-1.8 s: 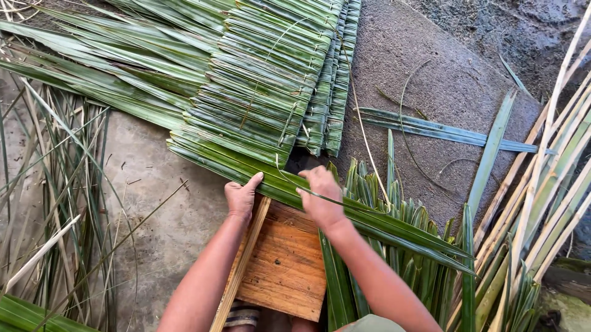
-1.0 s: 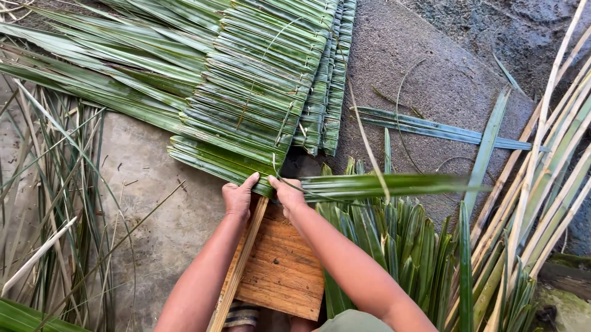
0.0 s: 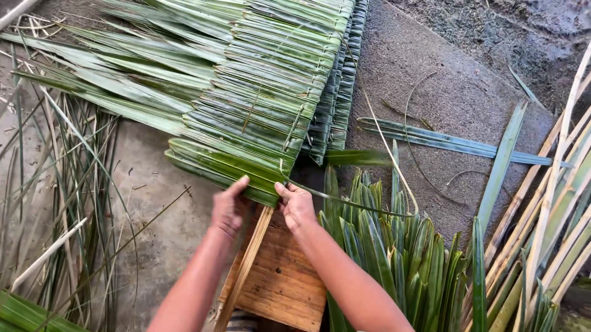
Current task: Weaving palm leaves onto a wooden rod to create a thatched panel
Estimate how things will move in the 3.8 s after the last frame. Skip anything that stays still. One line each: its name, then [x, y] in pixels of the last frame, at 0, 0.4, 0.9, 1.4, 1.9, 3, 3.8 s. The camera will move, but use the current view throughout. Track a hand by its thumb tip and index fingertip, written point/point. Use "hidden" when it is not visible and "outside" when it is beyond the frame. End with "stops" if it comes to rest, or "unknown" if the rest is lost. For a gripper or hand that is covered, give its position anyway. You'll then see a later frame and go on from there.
thatched palm panel on wooden rod: [263, 85] [275, 85] [274, 87] [278, 83] [274, 83] [275, 78] [276, 79]
pair of long green palm leaves: [235, 173] [212, 164] [221, 165] stops
left hand: [249, 177]/[246, 177] [155, 144]/[79, 136] [274, 172]/[259, 179] [268, 167]/[257, 175] [268, 168]/[258, 176] [264, 165]/[255, 177] [267, 161]/[258, 172]
right hand: [277, 182]/[277, 181] [282, 186]/[280, 182] [280, 180]/[282, 178] [272, 179]/[276, 177] [286, 175]/[289, 172] [281, 191]/[274, 196] [282, 181]/[275, 184]

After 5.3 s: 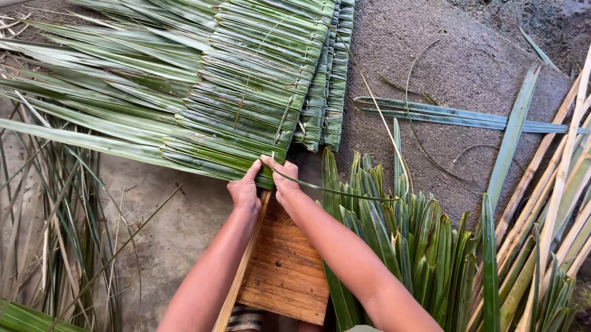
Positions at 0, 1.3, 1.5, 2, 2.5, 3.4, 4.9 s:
thatched palm panel on wooden rod: [257, 76] [257, 76] [257, 76] [253, 77] [252, 69] [247, 86] [247, 86]
long thin stitching strip: [403, 196] [403, 196] [403, 196] [403, 196] [403, 196] [390, 247] [383, 218]
right hand: [263, 156]/[268, 158] [267, 159]/[271, 159] [268, 158]/[270, 160] [292, 136]/[292, 130] [233, 121]/[234, 118] [269, 153]/[270, 154] [260, 159]/[264, 158]

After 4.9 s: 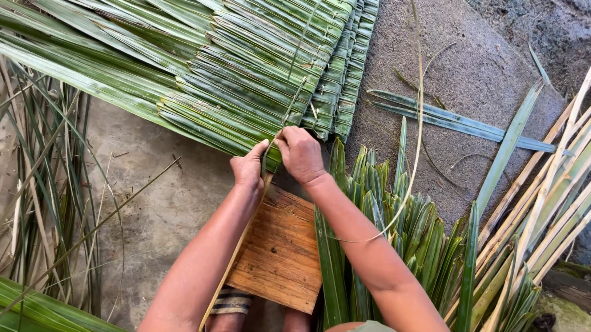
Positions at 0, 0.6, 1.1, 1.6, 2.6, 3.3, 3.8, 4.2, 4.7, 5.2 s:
thatched palm panel on wooden rod: [270, 60] [272, 54] [274, 50] [275, 51] [278, 56] [271, 56] [274, 55] [270, 45] [260, 54] [254, 54]
pair of long green palm leaves: [212, 129] [218, 129] [215, 125] [218, 123] [222, 125] [216, 130] [217, 144] [218, 146] [215, 155] [212, 157]
long thin stitching strip: [392, 221] [384, 249] [382, 289] [376, 296] [367, 300] [393, 299] [422, 297] [311, 227] [263, 242] [259, 130]
left hand: [268, 139]/[255, 147] [274, 131]/[256, 143] [277, 129]/[256, 143] [273, 129]/[256, 141] [279, 131]/[260, 141] [273, 136]/[253, 147] [268, 153]/[258, 159] [265, 159]/[260, 166] [261, 162]/[250, 172] [248, 154]/[237, 162]
right hand: [273, 141]/[279, 141] [285, 150]/[283, 144] [285, 164]/[286, 166] [281, 147]/[281, 149] [278, 147]/[278, 151] [290, 155]/[289, 161] [261, 198]/[250, 199] [334, 300]/[335, 289] outside [210, 131]/[210, 130]

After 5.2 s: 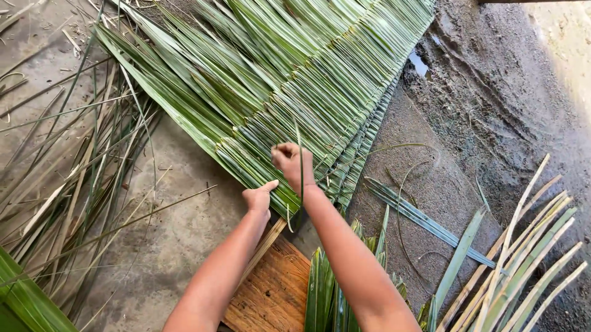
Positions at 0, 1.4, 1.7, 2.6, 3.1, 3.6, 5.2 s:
thatched palm panel on wooden rod: [319, 101] [349, 105] [357, 108] [358, 107] [359, 107] [358, 108] [404, 122]
pair of long green palm leaves: [248, 170] [263, 161] [272, 158] [270, 156] [272, 156] [270, 155] [277, 189]
long thin stitching strip: [300, 161] [357, 173] [327, 235] [320, 252] [346, 283] [310, 227] hidden
left hand: [281, 178]/[266, 182] [298, 190]/[287, 193] [304, 185]/[295, 194] [305, 183]/[295, 194] [306, 185]/[300, 187] [305, 183]/[301, 189] unknown
right hand: [272, 150]/[272, 148] [310, 216]/[305, 216] [320, 277]/[319, 262] [304, 249]/[313, 226] [310, 296]/[313, 272] [292, 232]/[270, 239] [287, 250]/[297, 229]

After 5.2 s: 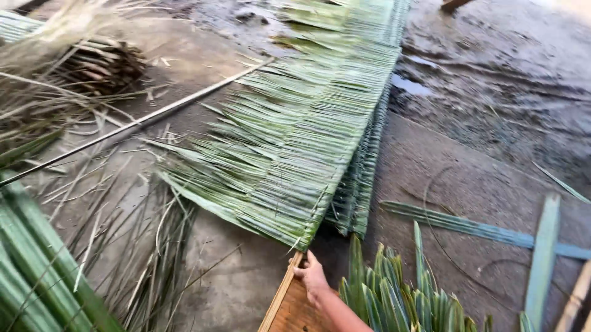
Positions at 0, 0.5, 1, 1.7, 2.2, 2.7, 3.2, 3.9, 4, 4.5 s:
thatched palm panel on wooden rod: [319, 120] [309, 132] stops
broad green palm leaf: hidden hidden hidden [397, 327] [395, 328] outside outside outside stops
right hand: [295, 268]/[299, 247] [313, 268]/[313, 258] outside outside outside outside outside outside outside outside

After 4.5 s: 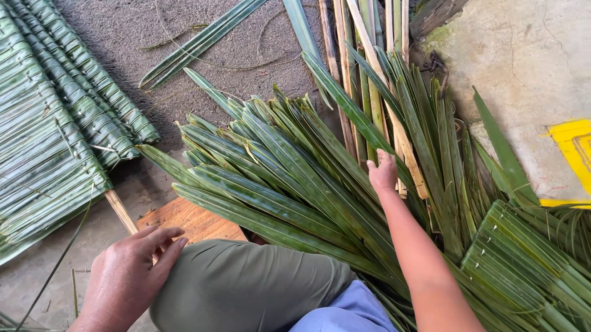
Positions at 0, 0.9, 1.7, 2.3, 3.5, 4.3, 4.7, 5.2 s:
bunch of olive-green palm leaves: [369, 189] [367, 192] [363, 231] [367, 227] [356, 220] [365, 203] [382, 199] [382, 199]
glossy dark green palm leaf: hidden hidden hidden hidden [110, 218] [123, 171] [123, 177] [126, 196]
left hand: [177, 244]/[178, 238] [178, 241]/[177, 236] [172, 241]/[171, 237] [166, 245]/[167, 240] [70, 226]/[94, 206] outside outside [20, 247]/[17, 210]
right hand: [371, 163]/[377, 151] [341, 174]/[356, 159] [300, 219]/[319, 189] [324, 180]/[324, 174] [235, 193]/[222, 172] [333, 164]/[335, 135] [277, 207]/[277, 171] [309, 171]/[317, 144]

